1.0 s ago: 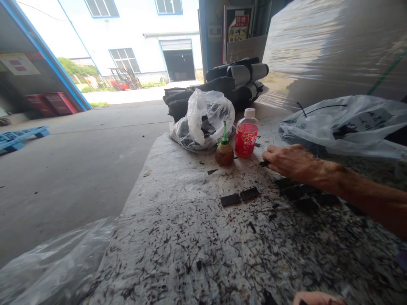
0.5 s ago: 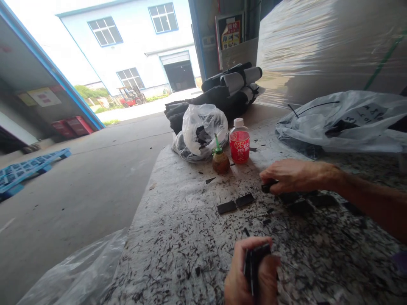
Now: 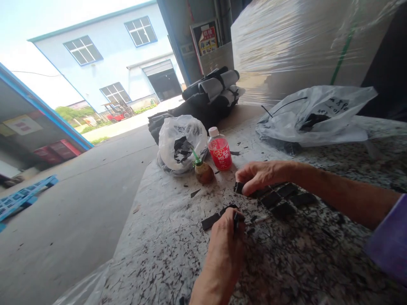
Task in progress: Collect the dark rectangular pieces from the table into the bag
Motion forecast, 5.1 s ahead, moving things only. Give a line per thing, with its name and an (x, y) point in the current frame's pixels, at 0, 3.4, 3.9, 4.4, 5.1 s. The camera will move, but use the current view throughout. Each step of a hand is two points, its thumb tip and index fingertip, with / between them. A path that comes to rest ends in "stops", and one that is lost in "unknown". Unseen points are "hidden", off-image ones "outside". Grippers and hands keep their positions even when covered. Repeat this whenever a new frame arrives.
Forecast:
small stack of dark rectangular pieces: hidden (207, 229) (208, 232) (202, 249) outside
large stack of dark rectangular pieces: (236, 222) hidden hidden outside outside

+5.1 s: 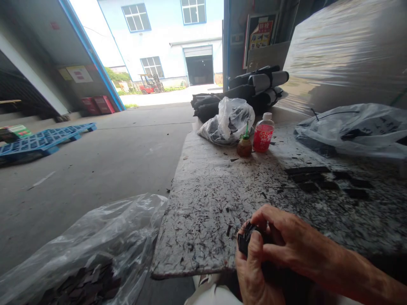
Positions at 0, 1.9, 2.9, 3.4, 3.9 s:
small stack of dark rectangular pieces: (252, 230) (268, 251) (276, 255) (273, 256) (277, 260)
large stack of dark rectangular pieces: (245, 244) (270, 282) (249, 283) (248, 291) outside
left hand: (250, 231)/(253, 222) (244, 248)/(259, 240) (226, 258)/(231, 249) (214, 257)/(228, 270) (208, 258)/(228, 292)
right hand: (261, 249)/(254, 235) (284, 278)/(262, 258) (284, 278)/(263, 258) (281, 276)/(266, 252) (286, 285)/(274, 267)

